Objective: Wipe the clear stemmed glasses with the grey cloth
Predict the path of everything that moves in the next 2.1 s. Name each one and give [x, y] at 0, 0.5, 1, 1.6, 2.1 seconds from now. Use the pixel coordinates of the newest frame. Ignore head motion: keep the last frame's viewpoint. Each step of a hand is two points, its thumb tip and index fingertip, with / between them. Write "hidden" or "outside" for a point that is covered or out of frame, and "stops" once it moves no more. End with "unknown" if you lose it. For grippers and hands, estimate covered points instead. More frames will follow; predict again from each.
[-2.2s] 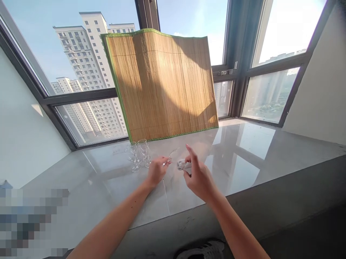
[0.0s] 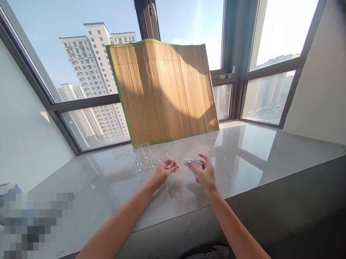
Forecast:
clear stemmed glass: [170, 160] [164, 156] [168, 156] [165, 155] [174, 151]
grey cloth: [193, 165] [188, 173] [191, 169] stops
left hand: [177, 168]/[177, 166] [174, 164]/[174, 165] [172, 168]/[171, 160] [162, 168]/[165, 169] [171, 169]/[176, 162]
right hand: [191, 162]/[198, 155] [184, 170]/[187, 162] [189, 169]/[191, 159] stops

